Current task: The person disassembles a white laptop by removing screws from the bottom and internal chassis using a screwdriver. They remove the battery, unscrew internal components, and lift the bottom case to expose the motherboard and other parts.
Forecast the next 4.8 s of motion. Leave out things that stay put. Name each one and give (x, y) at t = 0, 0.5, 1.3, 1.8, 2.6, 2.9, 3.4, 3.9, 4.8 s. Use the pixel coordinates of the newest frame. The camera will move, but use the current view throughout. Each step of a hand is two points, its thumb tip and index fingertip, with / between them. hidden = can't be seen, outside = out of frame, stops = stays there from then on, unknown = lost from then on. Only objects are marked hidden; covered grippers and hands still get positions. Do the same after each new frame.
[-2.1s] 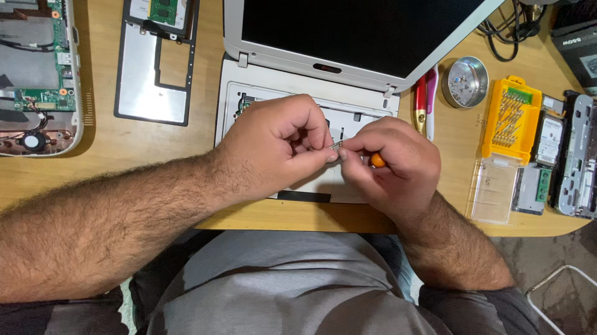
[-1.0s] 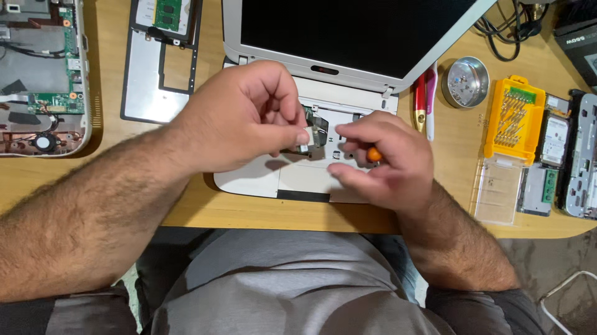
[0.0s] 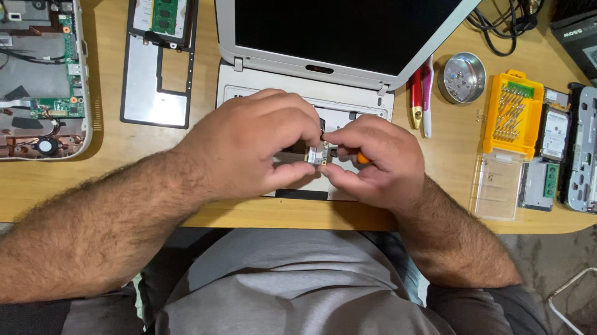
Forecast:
white laptop with black underside: (308, 95) (308, 95) (308, 95) (308, 95) (308, 95) (308, 95) (313, 87) (311, 86) (313, 83)
orange and red screwdriver: (362, 158) (368, 154) (370, 160) (368, 161) (434, 120) (430, 120) (425, 119) (455, 91) (395, 193)
small wireless card: (318, 154) (275, 115) (146, 64) (145, 64) hidden hidden hidden hidden (138, 63)
left hand: (315, 169)/(312, 145) (273, 122)/(272, 108) (136, 77)/(130, 60) (133, 76)/(132, 66) (226, 110)/(225, 93) outside/(233, 5) outside outside outside
right hand: (316, 166)/(326, 138) (321, 171)/(332, 130) (327, 169)/(333, 142) (326, 174)/(332, 145) (404, 103)/(403, 99) (349, 169)/(343, 152) (391, 111)/(396, 108) (437, 72)/(453, 35) (361, 205)/(375, 158)

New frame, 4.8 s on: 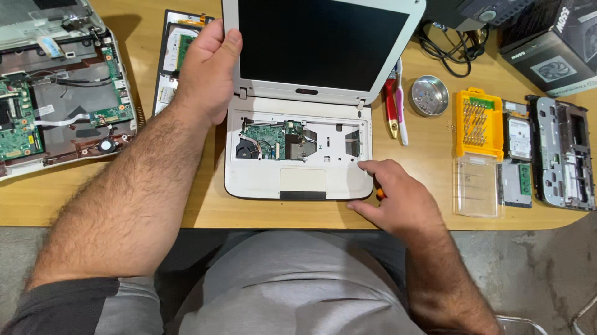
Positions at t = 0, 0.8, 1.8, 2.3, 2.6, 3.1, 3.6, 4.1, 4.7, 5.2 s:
white laptop with black underside: (303, 107) (307, 104) (321, 123) (326, 132) (320, 118) (313, 116) (311, 159) (298, 180) (293, 171) (294, 158)
orange and red screwdriver: (381, 194) (390, 190) (437, 161) (439, 121) (417, 113) (395, 114) (401, 163) (406, 200) (415, 193) (404, 170)
black laptop battery: hidden hidden hidden hidden hidden (327, 168) (317, 210) (307, 230) (310, 227) (313, 214)
left hand: (237, 33)/(249, 25) (232, 28)/(222, 22) (235, 91)/(272, 37) (229, 123)/(283, 51) (226, 97)/(270, 53) (217, 99)/(276, 53) (253, 129)/(298, 99) (253, 140)/(288, 119) (244, 130)/(275, 113) (252, 121)/(283, 102)
right hand: (352, 206)/(361, 165) (367, 190)/(372, 159) (419, 146)/(445, 123) (426, 103)/(444, 66) (388, 106)/(418, 50) (363, 104)/(389, 86) (365, 160)/(396, 139) (369, 207)/(399, 159) (389, 182)/(397, 151) (388, 157)/(390, 133)

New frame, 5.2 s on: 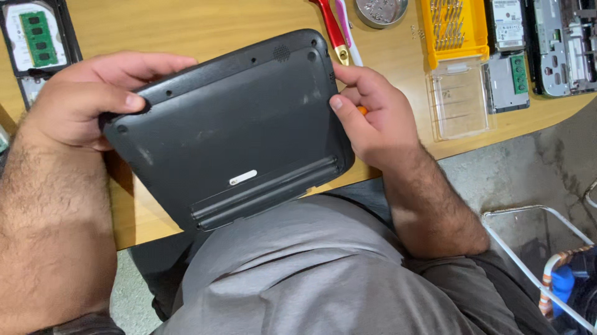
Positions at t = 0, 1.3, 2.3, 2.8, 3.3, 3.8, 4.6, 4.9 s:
white laptop with black underside: (231, 130) (243, 136) (245, 135) (244, 134) (243, 134) (244, 133) (246, 135) (248, 137)
orange and red screwdriver: (361, 111) (340, 160) (361, 159) (358, 155) (353, 156) (360, 155) (359, 158) (366, 154)
left hand: (141, 108)/(185, 65) (193, 96)/(203, 69) (194, 96)/(202, 71) (192, 97)/(202, 72) (193, 95)/(203, 73) (194, 96)/(204, 73) (193, 96)/(204, 73) (199, 94)/(201, 73)
right hand: (337, 100)/(334, 67) (352, 178)/(337, 166) (366, 187)/(367, 165) (378, 159)/(368, 145) (389, 153)/(362, 153) (366, 193)/(364, 165) (356, 179)/(357, 166) (387, 165)/(381, 148)

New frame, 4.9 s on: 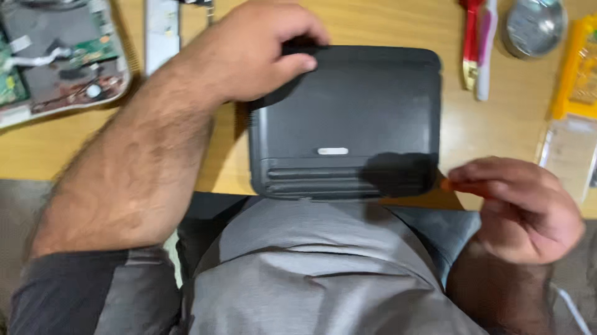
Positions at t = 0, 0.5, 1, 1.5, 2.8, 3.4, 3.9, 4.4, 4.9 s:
orange and red screwdriver: (466, 186) (450, 151) (420, 9) (465, 9) hidden hidden (423, 176) (420, 177) (420, 172)
left hand: (315, 62)/(325, 41) outside/(291, 10) outside outside (312, 138)/(324, 146) (321, 161)/(324, 142) (319, 183)/(324, 142) (307, 201)/(324, 142) (310, 201)/(330, 145)
right hand: (486, 206)/(491, 187) (476, 162)/(484, 146) (452, 2)/outside outside (385, 183)/(405, 173) (375, 196)/(396, 157) (383, 195)/(395, 150) (386, 192)/(398, 150) (385, 193)/(393, 149)

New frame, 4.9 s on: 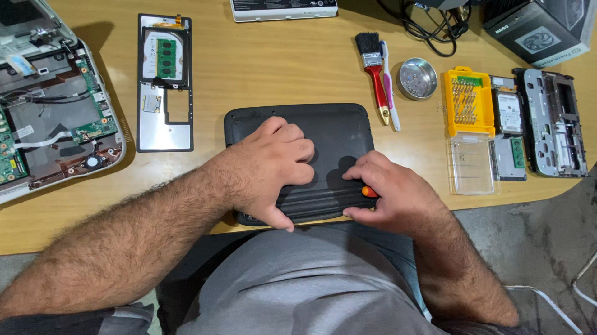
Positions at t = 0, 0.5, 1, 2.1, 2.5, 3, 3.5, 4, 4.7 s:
orange and red screwdriver: (368, 192) (362, 188) (362, 183) (359, 201) (363, 195) (364, 192) (353, 188) (352, 189) (397, 196)
left hand: (289, 232)/(295, 183) (289, 234)/(291, 183) (284, 235)/(293, 184) (278, 221)/(297, 192) (289, 225)/(284, 179) (302, 220)/(284, 180) (306, 224)/(287, 180) (300, 223)/(286, 180) (291, 223)/(290, 180)
right hand: (348, 214)/(344, 178) (349, 213)/(350, 180) (351, 211)/(351, 179) (348, 212)/(345, 183) (344, 213)/(342, 180) (347, 218)/(341, 178) (345, 213)/(345, 179) (347, 214)/(345, 176) (371, 204)/(367, 174)

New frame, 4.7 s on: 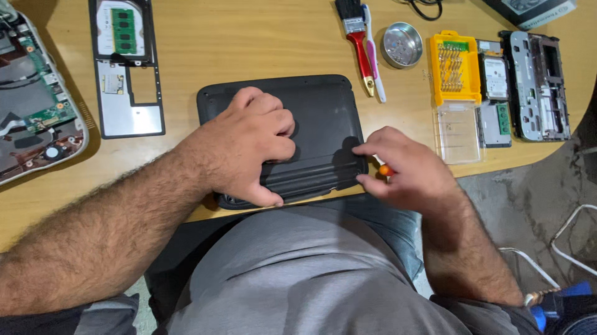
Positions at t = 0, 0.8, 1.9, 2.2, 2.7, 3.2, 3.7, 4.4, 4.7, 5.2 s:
orange and red screwdriver: (385, 170) (358, 171) (364, 171) (389, 191) (407, 102) (378, 104) (380, 99) (367, 105) (355, 118) (361, 120)
black laptop battery: (297, 181) (297, 184) (304, 182) (322, 184) (284, 54) outside hidden hidden hidden hidden
left hand: (278, 204)/(275, 160) (292, 174)/(275, 161) (275, 192)/(292, 171) (296, 197)/(305, 180) (254, 82)/(256, 49) outside (277, 11)/outside (259, 100)/(262, 85) (261, 104)/(260, 86) (270, 144)/(269, 83)
right hand: (360, 179)/(355, 149) (339, 198)/(347, 153) (337, 186)/(350, 168) (357, 179)/(361, 181) (369, 90)/(384, 86) (350, 93)/(364, 97) (373, 103)/(368, 89) (379, 107)/(385, 83) (371, 117)/(371, 96) (374, 127)/(378, 103)

